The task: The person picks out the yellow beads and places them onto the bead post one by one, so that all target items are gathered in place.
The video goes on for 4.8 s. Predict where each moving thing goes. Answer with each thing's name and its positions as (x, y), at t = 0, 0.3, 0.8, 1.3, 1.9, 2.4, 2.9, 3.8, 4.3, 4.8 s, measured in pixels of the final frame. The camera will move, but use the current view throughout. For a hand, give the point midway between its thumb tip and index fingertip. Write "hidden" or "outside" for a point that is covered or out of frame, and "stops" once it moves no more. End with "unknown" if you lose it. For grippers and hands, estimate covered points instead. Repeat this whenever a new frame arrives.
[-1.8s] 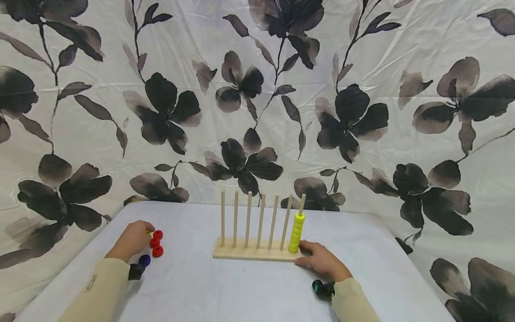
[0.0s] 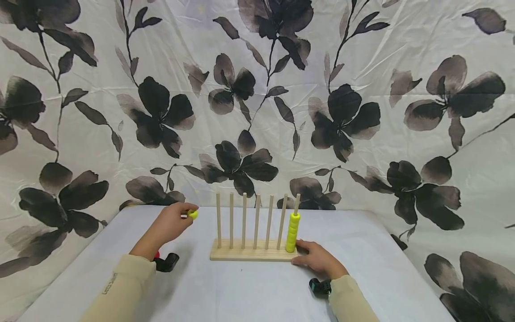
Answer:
yellow bead: (193, 214) (198, 211) (212, 209) (235, 200) (256, 192) (267, 190) (279, 186) (296, 190) (295, 190) (301, 190)
left hand: (189, 212) (193, 209) (207, 208) (231, 198) (251, 191) (262, 189) (272, 186) (286, 187) (286, 188) (292, 189)

